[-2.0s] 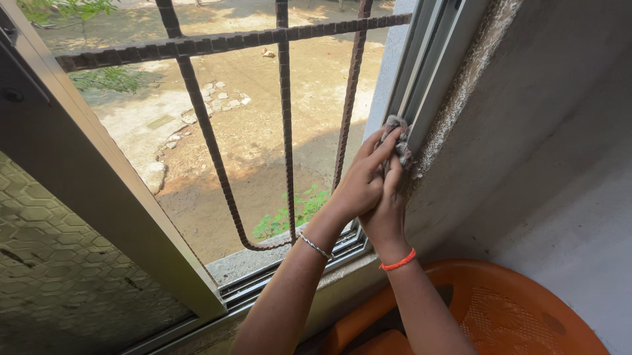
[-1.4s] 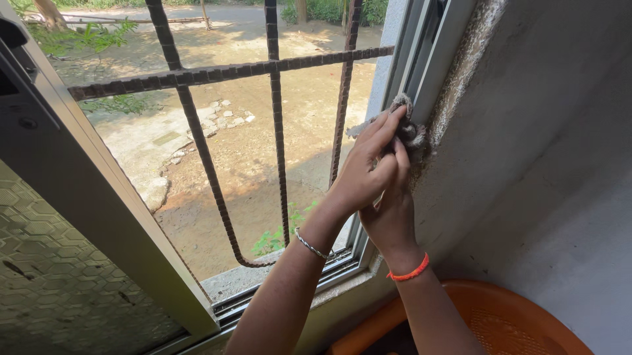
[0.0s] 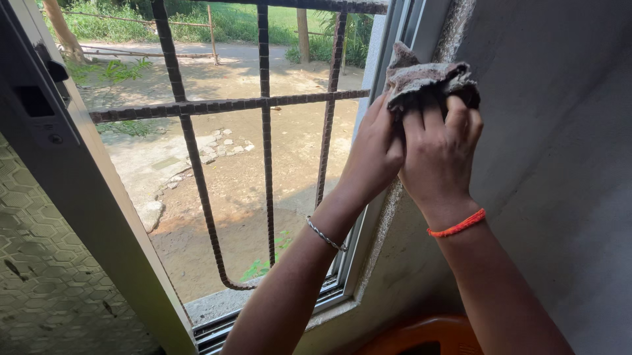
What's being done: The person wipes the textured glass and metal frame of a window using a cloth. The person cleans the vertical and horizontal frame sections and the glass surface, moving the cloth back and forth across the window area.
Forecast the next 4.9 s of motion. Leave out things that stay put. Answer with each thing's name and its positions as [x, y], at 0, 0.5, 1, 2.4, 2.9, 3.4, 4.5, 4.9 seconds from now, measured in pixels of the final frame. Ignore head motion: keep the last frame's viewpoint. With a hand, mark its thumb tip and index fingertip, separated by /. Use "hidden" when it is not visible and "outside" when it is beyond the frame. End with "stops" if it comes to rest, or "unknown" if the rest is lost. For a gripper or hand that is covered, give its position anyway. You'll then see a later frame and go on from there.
grey-brown striped cloth: [429, 81] [437, 49] outside hidden hidden outside [394, 130] [411, 107]
left hand: [398, 127]/[402, 93] [404, 116]/[399, 74] [414, 61]/[412, 51] unknown
right hand: [407, 126]/[410, 109] [419, 97]/[421, 82] [434, 58]/[443, 45] unknown

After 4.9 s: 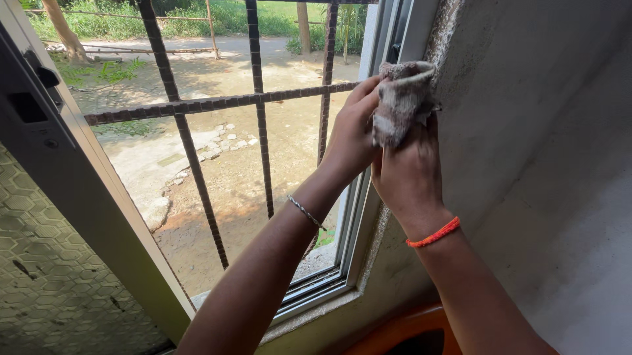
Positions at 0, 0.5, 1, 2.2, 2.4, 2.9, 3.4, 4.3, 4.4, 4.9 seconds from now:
grey-brown striped cloth: [403, 101] [382, 200] [366, 248] [360, 272] [352, 290] [294, 300] [303, 296] [276, 318] [289, 312] [327, 304]
left hand: [398, 124]/[394, 87] [374, 203]/[371, 169] [357, 254]/[355, 227] [347, 273]/[349, 252] [344, 289]/[344, 272] [277, 323]/[274, 306] [291, 326]/[289, 309] outside/[261, 333] [270, 353]/[272, 327] [311, 338]/[310, 319]
right hand: [376, 147]/[388, 104] [357, 223]/[367, 189] [348, 266]/[360, 240] [344, 289]/[349, 264] [343, 306]/[347, 281] [288, 318]/[285, 296] [303, 316]/[299, 300] [280, 340]/[281, 319] [290, 332]/[289, 313] [327, 324]/[330, 312]

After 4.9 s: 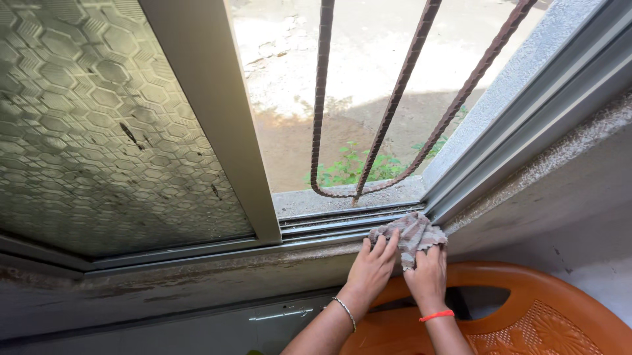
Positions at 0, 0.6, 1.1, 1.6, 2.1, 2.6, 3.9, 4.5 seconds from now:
grey-brown striped cloth: [412, 237] [323, 241] [286, 226] [282, 219] [279, 218] [269, 227] [227, 193] [197, 172]
left hand: [387, 263]/[389, 245] [320, 272]/[314, 249] [289, 263]/[273, 241] [293, 262]/[279, 230] [279, 257]/[269, 226] [241, 245]/[236, 225] [222, 246]/[195, 207] [207, 244]/[169, 209]
right hand: [406, 255]/[412, 244] [334, 262]/[334, 237] [292, 241]/[292, 216] [285, 235]/[284, 210] [280, 234]/[285, 204] [263, 233]/[281, 204] [238, 196]/[248, 179] [212, 199]/[199, 180]

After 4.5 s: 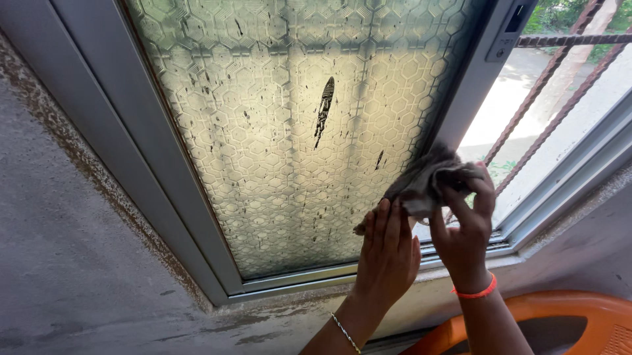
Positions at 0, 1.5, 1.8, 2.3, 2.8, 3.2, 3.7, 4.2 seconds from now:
grey-brown striped cloth: [427, 182] [441, 147] [422, 184] [432, 150] [431, 144] [420, 170] [433, 137] [416, 188]
left hand: [418, 240]/[405, 210] [418, 230]/[417, 196] [407, 250]/[408, 213] [404, 226]/[408, 193] [403, 223]/[407, 189] [400, 239]/[404, 206] [410, 223]/[414, 186] [398, 254]/[398, 223]
right hand: [437, 200]/[441, 185] [426, 190]/[447, 160] [412, 214]/[415, 194] [408, 187]/[424, 160] [412, 178]/[422, 150] [401, 199]/[414, 175] [417, 170]/[429, 141] [399, 210]/[412, 185]

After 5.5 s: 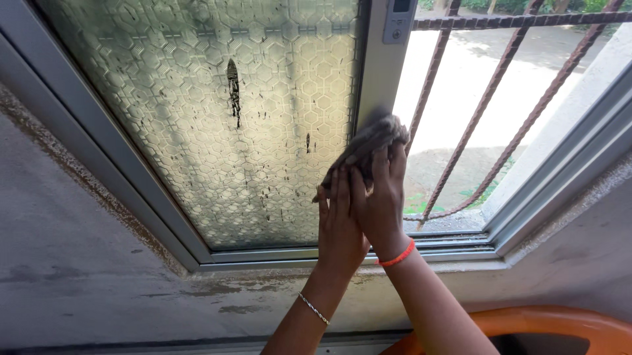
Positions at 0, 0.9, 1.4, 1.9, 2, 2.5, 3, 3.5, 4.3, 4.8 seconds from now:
grey-brown striped cloth: [370, 144] [363, 214] [374, 196] [377, 233] [379, 224] [377, 225] [378, 220] [381, 228] [381, 177] [400, 109]
left hand: [370, 215]/[356, 175] [372, 248]/[358, 217] [384, 232]/[378, 203] [377, 256]/[376, 229] [377, 248]/[376, 222] [375, 256]/[372, 230] [378, 255]/[372, 226] [375, 258]/[377, 228] [395, 221]/[379, 182] [411, 170]/[397, 118]
right hand: [354, 172]/[383, 140] [370, 228]/[371, 210] [380, 216]/[377, 188] [373, 241]/[370, 222] [373, 237]/[372, 218] [375, 238]/[375, 217] [379, 229]/[374, 202] [378, 234]/[373, 217] [390, 186]/[377, 174] [407, 127]/[396, 103]

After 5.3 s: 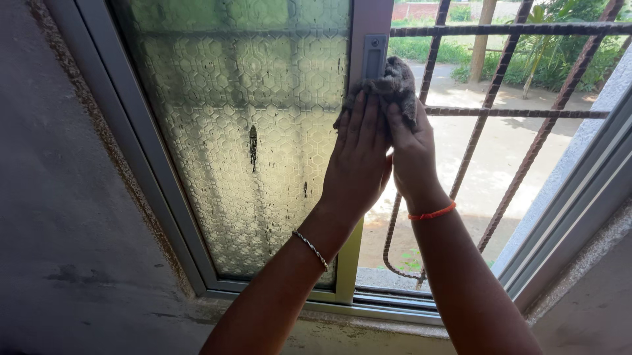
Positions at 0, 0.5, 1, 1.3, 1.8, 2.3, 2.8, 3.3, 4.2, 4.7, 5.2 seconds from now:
grey-brown striped cloth: [385, 89] [392, 54] outside [402, 42] outside outside [394, 54] [387, 137] [387, 125] [364, 104] outside
left hand: [391, 151]/[383, 104] [409, 136]/[395, 67] [373, 62]/[396, 8] [376, 90]/[383, 37] [390, 58]/outside [406, 13]/outside [395, 82]/[394, 51] [381, 161]/[385, 127] [375, 145]/[386, 113] [359, 142]/[364, 106] outside
right hand: [394, 109]/[384, 88] [413, 61]/[413, 23] [408, 18]/outside [398, 56]/[387, 39] [407, 15]/outside outside [390, 102]/[382, 99] [376, 171]/[372, 167] [381, 165]/[387, 129] [367, 135]/[370, 101] outside

